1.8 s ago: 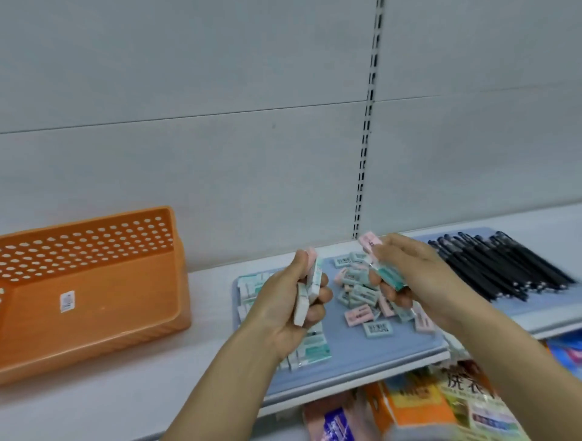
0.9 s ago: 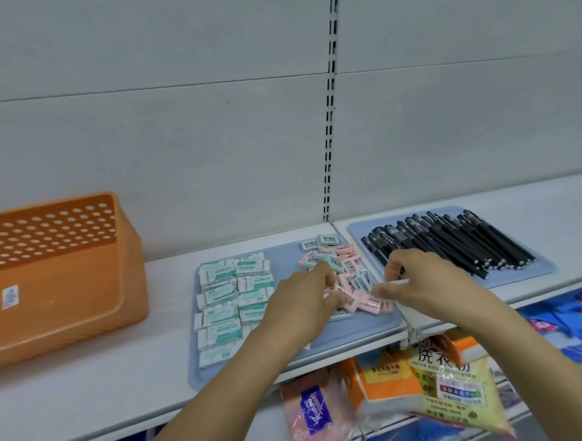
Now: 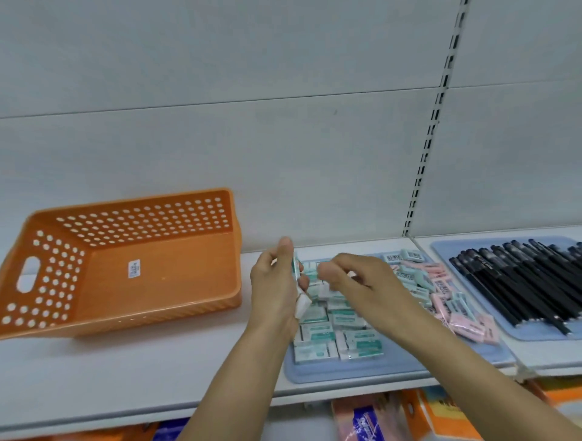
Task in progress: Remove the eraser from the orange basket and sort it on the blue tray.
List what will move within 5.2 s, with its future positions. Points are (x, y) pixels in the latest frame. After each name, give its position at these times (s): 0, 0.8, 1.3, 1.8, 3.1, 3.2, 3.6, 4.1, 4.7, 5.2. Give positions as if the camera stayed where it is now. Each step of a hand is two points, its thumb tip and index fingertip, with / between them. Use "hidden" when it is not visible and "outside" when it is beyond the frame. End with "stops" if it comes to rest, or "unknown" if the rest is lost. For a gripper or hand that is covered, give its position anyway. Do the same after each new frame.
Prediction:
blue plastic tray: (389, 318) (389, 318) (389, 318) (389, 318) (389, 318) (389, 318) (389, 318) (389, 318) (385, 312) (379, 328)
small pink eraser: (467, 327) (467, 327) (467, 327) hidden (462, 336) (463, 337) (451, 330) (451, 330) (451, 330) (445, 363)
bunch of white-and-green erasers: (299, 287) (312, 300) (316, 302) (316, 302) hidden hidden hidden hidden hidden hidden
white-and-green eraser: (338, 283) (344, 303) (338, 294) (338, 294) (338, 294) (338, 294) (338, 294) (338, 294) (338, 294) (330, 306)
pile of small pink and green erasers: (435, 293) (435, 293) (435, 293) (435, 293) (434, 299) (435, 299) (433, 300) (423, 298) (423, 298) (424, 319)
left hand: (286, 237)/(298, 250) (310, 306)/(319, 278) (309, 276)/(286, 255) (305, 275)/(310, 267) (462, 341)/(429, 277) (462, 341)/(430, 276) (455, 341)/(425, 280) (407, 306)/(384, 268) (289, 302)/(292, 320) (293, 303)/(279, 315)
right hand: (315, 266)/(323, 285) (364, 321)/(355, 312) (335, 277)/(341, 248) (382, 269)/(378, 244) (423, 239)/(407, 257) (432, 243)/(411, 244) (471, 350)/(449, 292) (474, 300)/(472, 310) (463, 288)/(465, 300) (452, 297)/(462, 318)

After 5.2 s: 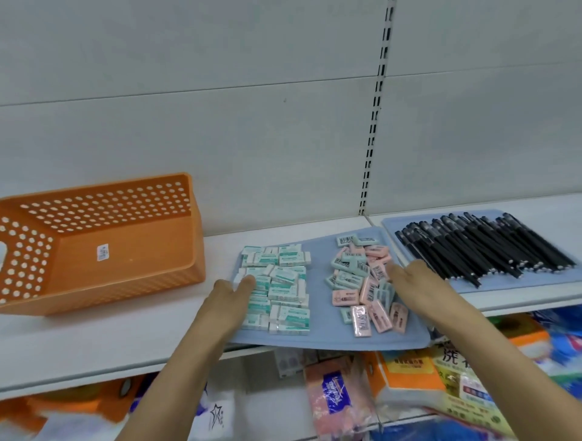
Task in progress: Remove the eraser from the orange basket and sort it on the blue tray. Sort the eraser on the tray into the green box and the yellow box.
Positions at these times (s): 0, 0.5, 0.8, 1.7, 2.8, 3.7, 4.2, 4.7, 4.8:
blue plastic tray: (323, 290) (322, 326) (328, 366) outside outside outside outside outside outside
small pink eraser: (379, 316) (390, 358) (412, 414) outside outside outside outside outside outside
white-and-green eraser: (284, 275) (281, 302) (289, 332) outside outside outside outside outside outside
pile of small pink and green erasers: (366, 283) (373, 317) (391, 356) outside outside outside outside outside outside
left hand: (248, 273)/(239, 287) (248, 303)/(240, 311) (255, 337)/(240, 319) outside/(569, 427) outside outside outside outside outside
right hand: (386, 262)/(397, 280) (401, 311)/(405, 300) (426, 358)/(424, 350) outside outside outside outside outside outside

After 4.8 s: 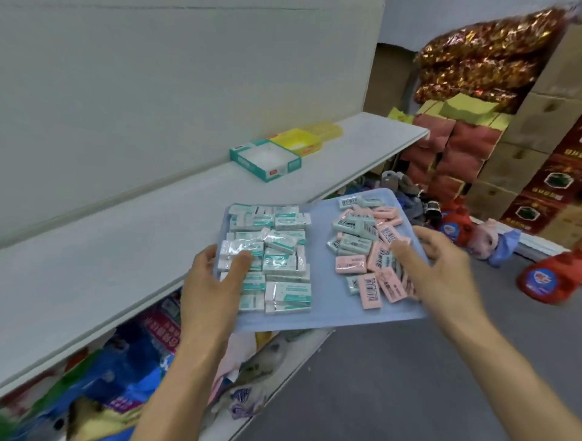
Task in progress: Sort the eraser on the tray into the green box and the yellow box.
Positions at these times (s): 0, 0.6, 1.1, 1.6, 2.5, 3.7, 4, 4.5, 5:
blue plastic tray: (321, 259) (203, 207) (190, 200) (195, 196) stops
small pink eraser: (391, 285) (251, 211) (236, 194) (241, 201) stops
white-and-green eraser: (280, 241) (168, 204) (159, 200) (162, 201) (162, 201) hidden hidden hidden hidden
pile of small pink and green erasers: (369, 248) (234, 186) (214, 177) (221, 171) stops
white-and-green eraser: hidden hidden hidden (155, 179) (258, 142) (246, 156) stops
white-and-green eraser: hidden hidden hidden hidden hidden hidden hidden (170, 172) (257, 147)
white-and-green eraser: hidden hidden hidden hidden hidden hidden hidden (134, 188) (255, 151)
left hand: (246, 252)/(238, 247) (135, 214)/(112, 220) (119, 204)/(111, 225) (161, 175)/(153, 165) (260, 158)/(250, 151) (145, 182)/(141, 169) (133, 202)/(125, 190) (139, 196)/(128, 194) (256, 161)/(253, 156)
right hand: (395, 241)/(399, 230) (249, 181)/(254, 178) (231, 173)/(242, 181) (223, 164)/(238, 169) (266, 137)/(262, 140) (202, 159)/(202, 166) (158, 204)/(171, 195) (173, 176)/(180, 174) (267, 144)/(261, 146)

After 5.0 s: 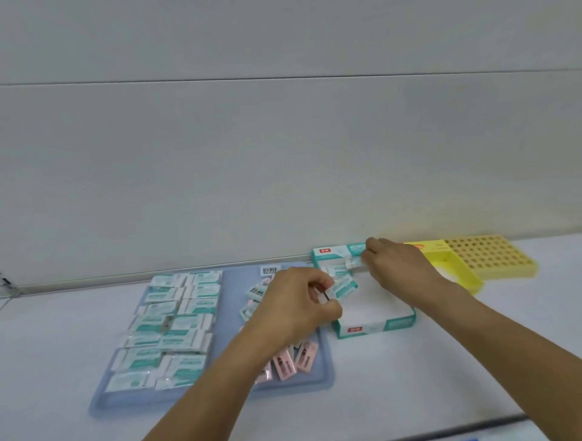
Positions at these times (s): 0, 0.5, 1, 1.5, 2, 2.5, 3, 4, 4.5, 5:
white-and-green eraser: (341, 287) (345, 299) (339, 282) (348, 289) (337, 285) stops
white-and-green eraser: hidden hidden hidden hidden hidden hidden (176, 336) (309, 281) (369, 276) (366, 281)
white-and-green eraser: hidden hidden hidden hidden hidden hidden (134, 342) (268, 280) (318, 272) (326, 276)
left hand: (337, 304)/(336, 291) (347, 311)/(346, 293) (338, 293)/(340, 278) (341, 297)/(323, 260) (341, 299)/(326, 270) (232, 319)/(228, 288) (149, 334)/(140, 298) (289, 282)/(292, 285) (316, 280)/(334, 284) (334, 283)/(321, 249)
right hand: (376, 260)/(367, 259) (375, 265)/(366, 262) (362, 256)/(360, 271) (351, 286)/(349, 279) (341, 276)/(341, 282) (246, 299)/(247, 297) (165, 342)/(181, 325) (310, 293)/(308, 271) (370, 270)/(362, 261) (355, 259)/(345, 259)

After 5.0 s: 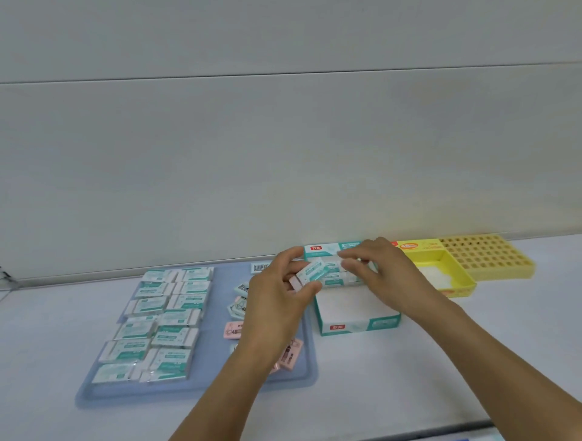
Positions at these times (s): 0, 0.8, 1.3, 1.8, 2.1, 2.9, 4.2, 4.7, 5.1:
white-and-green eraser: (310, 273) (330, 295) stops
white-and-green eraser: hidden hidden hidden (162, 338) (163, 334) (358, 276) hidden hidden hidden
white-and-green eraser: hidden hidden hidden (131, 347) (122, 337) (308, 274) (334, 305) stops
left hand: (320, 281)/(307, 246) (329, 318)/(318, 281) (225, 322)/(219, 287) (127, 351)/(133, 312) (135, 360)/(123, 328) (305, 275)/(297, 276) (333, 328)/(322, 292) (328, 318)/(320, 291) (314, 321)/(309, 284)
right hand: (343, 256)/(334, 256) (335, 293)/(334, 285) (248, 297)/(245, 284) (157, 364)/(167, 336) (176, 351)/(180, 341) (357, 279)/(358, 262) (344, 298)/(342, 291) (340, 304)/(328, 293) (320, 290)/(317, 280)

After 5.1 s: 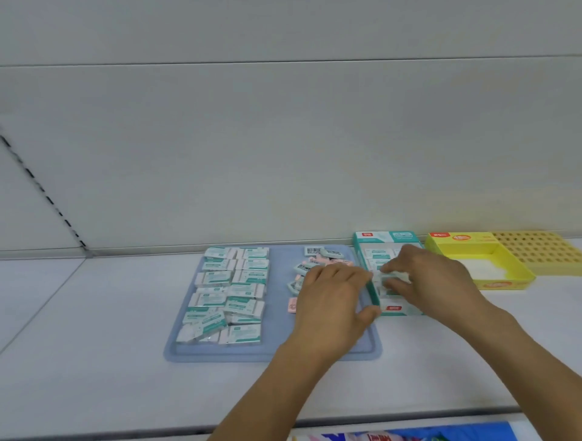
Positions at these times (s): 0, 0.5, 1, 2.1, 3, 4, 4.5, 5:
white-and-green eraser: (243, 306) (238, 308) (244, 295) (427, 281) hidden hidden (431, 291) (431, 291)
white-and-green eraser: (210, 324) (210, 322) (197, 282) (367, 259) (403, 272) (401, 301) stops
white-and-green eraser: hidden hidden hidden (252, 279) (252, 279) (252, 279) (252, 279) (245, 291)
left hand: (381, 300)/(373, 266) (224, 328)/(214, 304) (198, 277)/(205, 272) (366, 262)/(373, 270) (386, 275)/(382, 257) (374, 323)/(384, 302) (229, 278)/(229, 253) (223, 285)/(217, 276)
right hand: (381, 273)/(376, 264) (240, 303)/(246, 296) (241, 308)/(245, 282) (425, 278)/(411, 264) (406, 279)/(396, 259) (421, 293)/(396, 297) (283, 277)/(274, 266) (243, 296)/(262, 287)

